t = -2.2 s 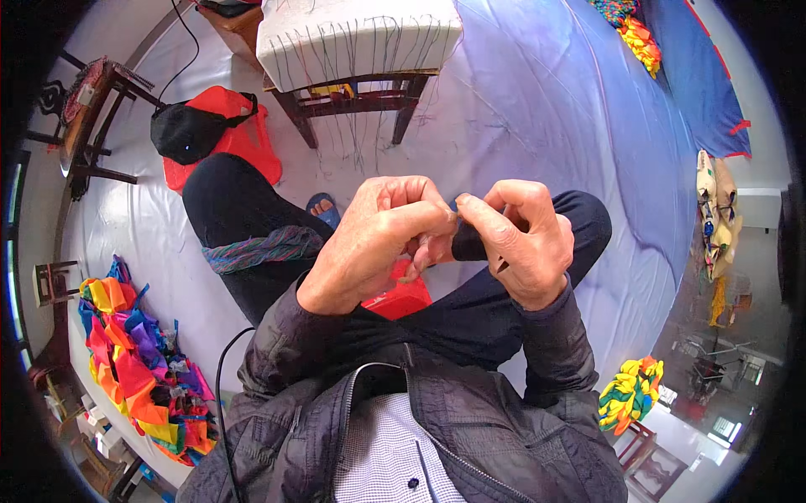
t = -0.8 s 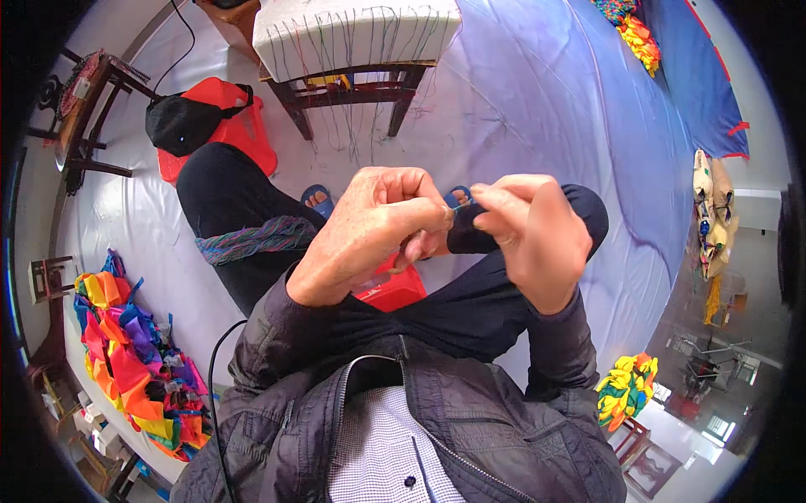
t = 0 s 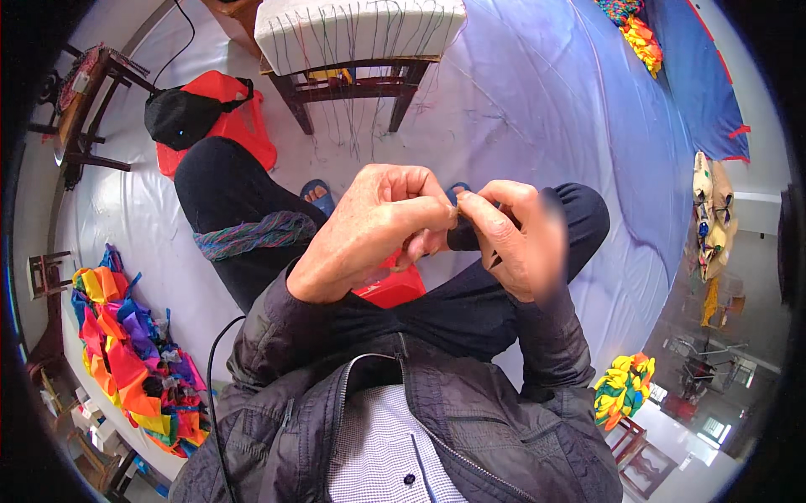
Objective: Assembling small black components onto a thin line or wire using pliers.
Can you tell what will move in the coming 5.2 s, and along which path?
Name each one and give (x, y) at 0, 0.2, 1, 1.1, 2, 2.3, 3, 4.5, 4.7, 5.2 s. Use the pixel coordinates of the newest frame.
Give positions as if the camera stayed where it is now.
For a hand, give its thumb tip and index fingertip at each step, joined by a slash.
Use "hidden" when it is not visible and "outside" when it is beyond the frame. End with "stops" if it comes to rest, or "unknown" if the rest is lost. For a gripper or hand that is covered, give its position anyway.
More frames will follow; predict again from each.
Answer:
black thread snips: (495, 259) (503, 256) (530, 217) (526, 224) (508, 254) (507, 249) (511, 248) (523, 248) (535, 242) (547, 239)
green thread with needle: hidden hidden hidden hidden hidden hidden hidden (469, 261) (470, 257) (439, 250)
left hand: (451, 213)/(441, 223) (454, 215)/(447, 223) (457, 223)/(461, 215) (454, 223)/(458, 215) (443, 239)/(454, 223) (445, 244)/(457, 230) (449, 257)/(463, 242) (441, 268)/(444, 262) (435, 264)/(439, 258) (411, 246)/(422, 246)
right hand: (469, 215)/(467, 194) (470, 221)/(475, 196) (480, 200)/(475, 188) (477, 209)/(474, 190) (466, 235)/(475, 232) (464, 239)/(478, 240) (465, 258)/(476, 258) (483, 263)/(500, 259) (493, 253)/(513, 252) (505, 233)/(504, 225)

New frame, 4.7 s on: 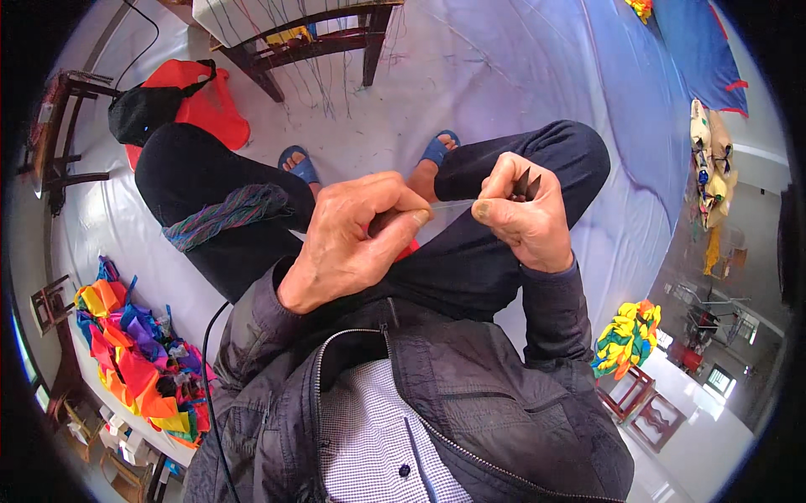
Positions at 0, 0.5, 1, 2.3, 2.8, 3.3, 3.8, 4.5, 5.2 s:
black thread snips: (525, 189) (539, 185) (479, 198) (512, 217) (506, 212) (502, 201) (495, 201) (485, 164) (441, 173)
green thread with needle: (451, 210) (415, 205) (415, 210) (447, 175) (444, 187) (435, 185) (433, 185) hidden hidden
left hand: (411, 221)/(415, 215) (382, 204)/(395, 203) (389, 208)/(398, 206) (391, 189)/(405, 143) (427, 195)/(432, 190) (417, 188)/(424, 185) (416, 190)/(421, 189) (382, 167)/(396, 173) (392, 173)/(402, 175)
right hand: (478, 203)/(501, 201) (490, 180)/(488, 171) (426, 201)/(421, 182) (463, 184)/(475, 175) (452, 185)/(465, 173) (445, 192)/(447, 163) (447, 184)/(450, 176) (467, 160)/(452, 163) (443, 180)/(432, 181)

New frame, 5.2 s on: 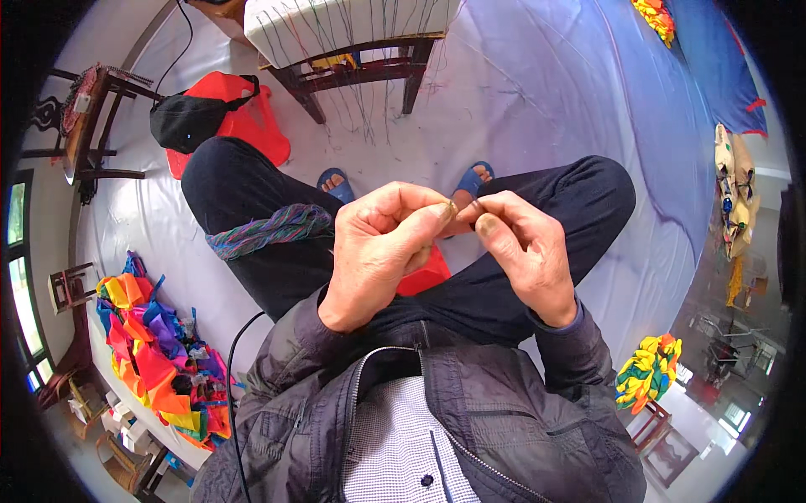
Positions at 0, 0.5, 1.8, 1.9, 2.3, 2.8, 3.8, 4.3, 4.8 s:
black thread snips: (481, 209) (469, 219) hidden hidden (478, 226) (487, 222) (525, 235) (525, 229) (719, 179)
left hand: (437, 206)/(445, 209) (444, 219)/(448, 215) (452, 227)/(450, 224) (448, 227)/(451, 224) (446, 228)/(453, 223) (439, 209)/(451, 216) (449, 218)/(460, 222) (462, 211)/(468, 214) (499, 140)/(495, 142)
right hand: (483, 215)/(472, 215) (467, 233)/(464, 232) unknown

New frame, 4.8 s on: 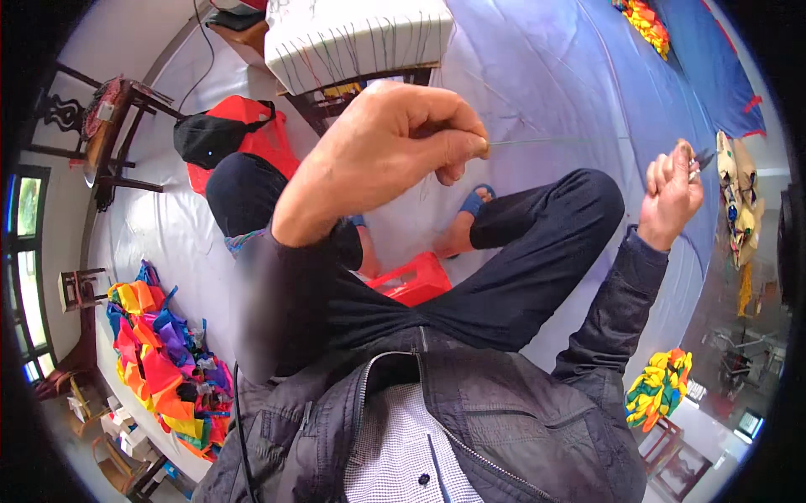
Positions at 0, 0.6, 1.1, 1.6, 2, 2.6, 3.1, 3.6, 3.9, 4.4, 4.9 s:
black thread snips: (698, 166) (686, 177) (686, 167) (578, 175) (487, 189) (506, 196) (501, 206) (513, 196) (511, 197) stops
green thread with needle: (535, 141) (430, 71) (407, 92) (390, 49) (301, 82) (368, 13) (435, 19) (504, 6) (505, 37) (460, 45) (461, 48)
left hand: (471, 144)/(470, 147) (311, 66)/(313, 73) (240, 97)/(247, 94) (169, 76)/(171, 72) (138, 75)/(137, 69) unknown
right hand: (681, 141)/(672, 148) (679, 156)/(674, 170) (673, 145)/(666, 154) (598, 132)/(598, 139) (495, 192)/(499, 192) (512, 189)/(516, 192) (507, 212)/(514, 208) (511, 203)/(517, 211) (505, 195)/(515, 207) (501, 195)/(513, 206) unknown

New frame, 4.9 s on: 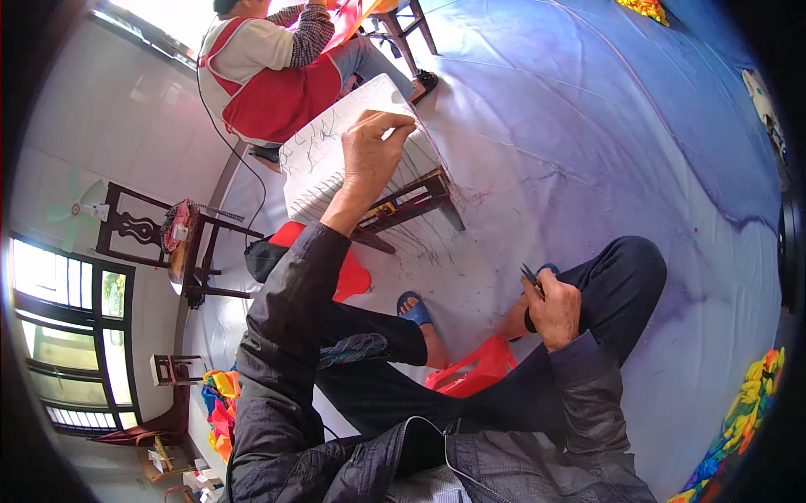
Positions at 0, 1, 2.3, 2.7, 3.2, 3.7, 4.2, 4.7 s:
black thread snips: (532, 278) (530, 279) (493, 285) (425, 316) (412, 340) (429, 334) (425, 332) (452, 317)
left hand: (410, 126)/(411, 121) (413, 135)/(412, 126) (384, 398)/(377, 389) (325, 382)/(314, 375) (352, 377)/(347, 364) (365, 383)/(359, 372) (324, 385)/(307, 375) (342, 367)/(307, 352)

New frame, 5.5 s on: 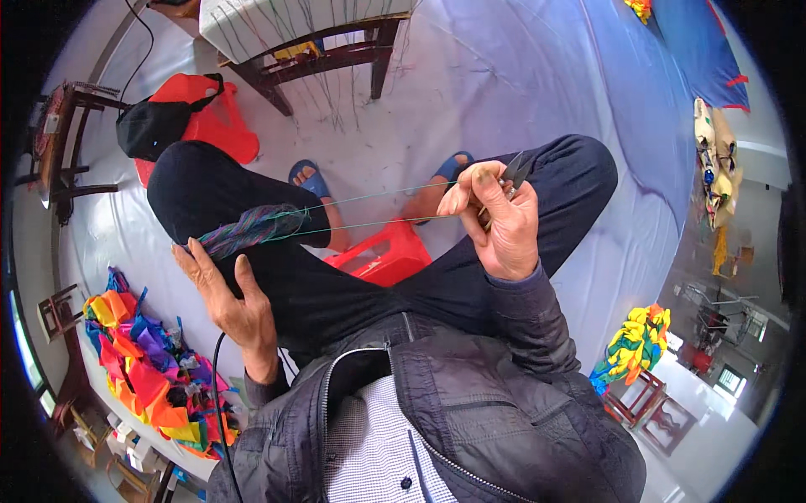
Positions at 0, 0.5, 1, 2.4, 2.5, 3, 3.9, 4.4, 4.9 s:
black thread snips: (510, 177) (479, 193) (472, 190) (474, 193) (475, 193) (454, 204) (437, 216) (477, 192) (524, 182)
green thread strand: (384, 194) (364, 206) (360, 204) (364, 208) (364, 207) (364, 211) (387, 221) (374, 211) (394, 183)
left hand: (234, 258)/(194, 240) (384, 253)/(380, 227) (397, 235)/(392, 214) (323, 243)/(313, 235) (320, 243)/(310, 236) (382, 241)/(393, 220) (369, 218)/(387, 223) (302, 264)/(296, 239) (241, 248)/(191, 233)
right hand: (489, 169)/(468, 184) (441, 188)/(425, 196) (434, 186)/(420, 200) (454, 175)/(445, 195) (454, 176)/(446, 195) (423, 201)/(411, 211) (411, 214)/(401, 230) (461, 175)/(446, 184) (519, 151)/(498, 168)

